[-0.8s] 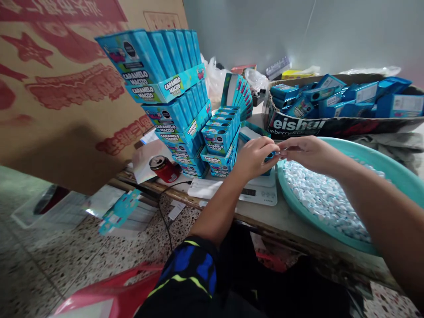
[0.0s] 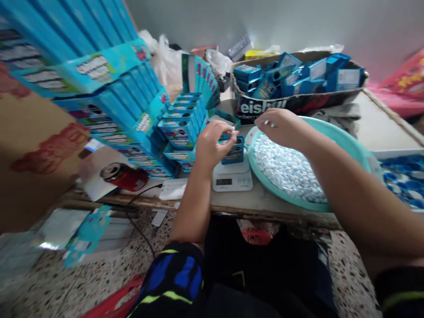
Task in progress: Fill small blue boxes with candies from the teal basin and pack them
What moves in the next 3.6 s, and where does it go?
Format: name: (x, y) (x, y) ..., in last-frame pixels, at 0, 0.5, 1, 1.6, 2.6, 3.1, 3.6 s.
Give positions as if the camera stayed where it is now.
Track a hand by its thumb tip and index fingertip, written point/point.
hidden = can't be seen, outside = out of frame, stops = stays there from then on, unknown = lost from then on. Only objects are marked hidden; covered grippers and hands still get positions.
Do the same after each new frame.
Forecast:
small blue candy box: (233, 150) (233, 150) (233, 150) (233, 150) (162, 138) (177, 137) (177, 138)
left hand: (236, 134)/(234, 133) (237, 134)/(235, 134) (237, 133)/(233, 133) (257, 143)/(249, 129) (182, 142)/(168, 131) (186, 138)/(178, 129) (190, 138)/(180, 118)
right hand: (255, 127)/(251, 129) (261, 144)/(265, 144) (261, 148)/(263, 146) (265, 141)/(272, 146) (263, 145)/(265, 144) unknown

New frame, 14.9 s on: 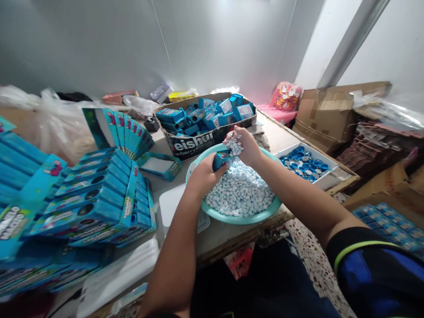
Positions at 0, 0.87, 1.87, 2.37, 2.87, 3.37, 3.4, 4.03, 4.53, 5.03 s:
small blue candy box: (221, 160) (218, 159) (216, 158) (215, 157) (213, 157) (213, 156) (213, 156) (206, 154) (209, 155) (211, 155)
right hand: (233, 123)/(236, 138) (228, 127)/(229, 143) (221, 140)/(215, 149) (221, 137)/(213, 147) (225, 131)/(219, 148) (219, 138)/(218, 150) (219, 138)/(218, 150) (220, 172)/(222, 168) (213, 197)/(215, 177) (220, 189)/(218, 180)

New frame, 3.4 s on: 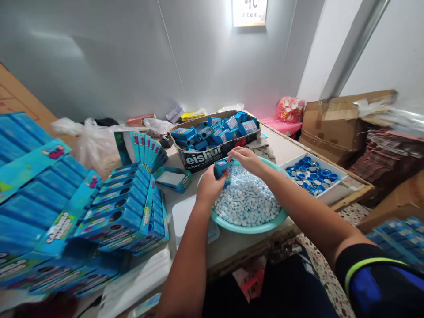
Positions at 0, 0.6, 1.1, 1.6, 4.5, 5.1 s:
left hand: (227, 172)/(223, 170) (221, 168)/(216, 167) (223, 170)/(217, 167) (225, 171)/(219, 168) (231, 172)/(222, 162) (225, 170)/(215, 160)
right hand: (227, 151)/(226, 162) (228, 183)/(231, 179) (223, 207)/(224, 188) (229, 198)/(227, 190) (233, 146)/(227, 156) (231, 147)/(222, 146)

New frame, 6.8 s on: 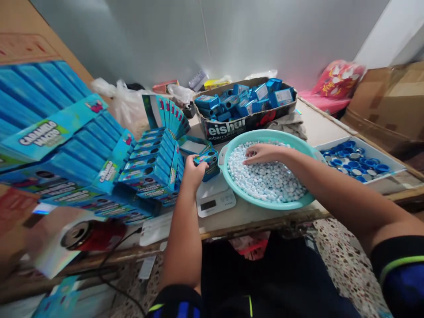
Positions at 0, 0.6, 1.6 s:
left hand: (207, 165)/(200, 158) (193, 155)/(189, 150) (195, 154)/(195, 154)
right hand: (242, 167)/(249, 162) (247, 164)/(250, 162) (252, 147)/(252, 150)

